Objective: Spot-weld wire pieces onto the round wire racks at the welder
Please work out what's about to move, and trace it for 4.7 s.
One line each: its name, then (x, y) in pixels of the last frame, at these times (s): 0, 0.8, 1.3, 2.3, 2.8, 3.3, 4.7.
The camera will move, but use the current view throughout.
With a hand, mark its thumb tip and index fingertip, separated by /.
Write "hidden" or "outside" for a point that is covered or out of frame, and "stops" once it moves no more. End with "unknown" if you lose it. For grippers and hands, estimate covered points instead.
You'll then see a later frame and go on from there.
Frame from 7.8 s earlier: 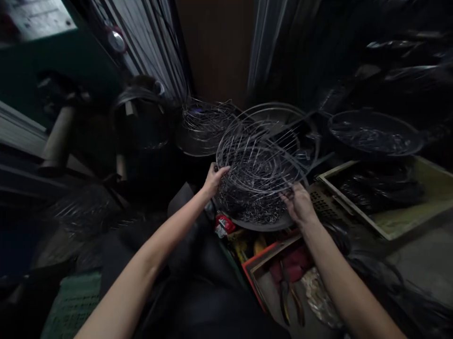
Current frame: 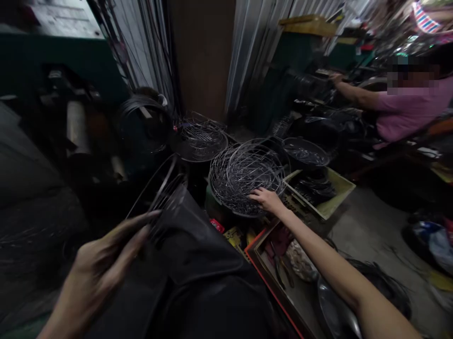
double-ring wire frame: hidden hidden hidden outside outside hidden (91, 298)
left hand: (163, 222)/(173, 202) (246, 209)/(257, 193) (235, 196)/(240, 192) outside unknown
right hand: (259, 200)/(248, 195) (270, 209)/(265, 200) (266, 203)/(266, 195) (61, 332)/(47, 334) outside outside (132, 248)/(140, 235)

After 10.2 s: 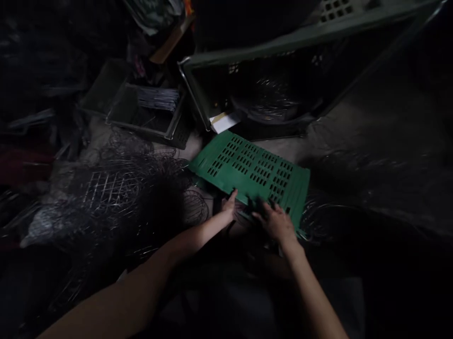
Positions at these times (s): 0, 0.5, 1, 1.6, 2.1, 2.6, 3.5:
green plastic crate: (251, 179) (248, 184) (249, 164) (255, 176) (246, 175) (250, 197) (269, 316)
left hand: (234, 189)/(234, 193) (241, 170)/(246, 175) (254, 200)/(254, 186) (237, 207)/(236, 202) (236, 211)/(236, 204) unknown
right hand: (257, 212)/(260, 198) (285, 192)/(276, 180) (273, 221)/(265, 205) (260, 253)/(260, 238) (289, 280)/(288, 261) outside outside

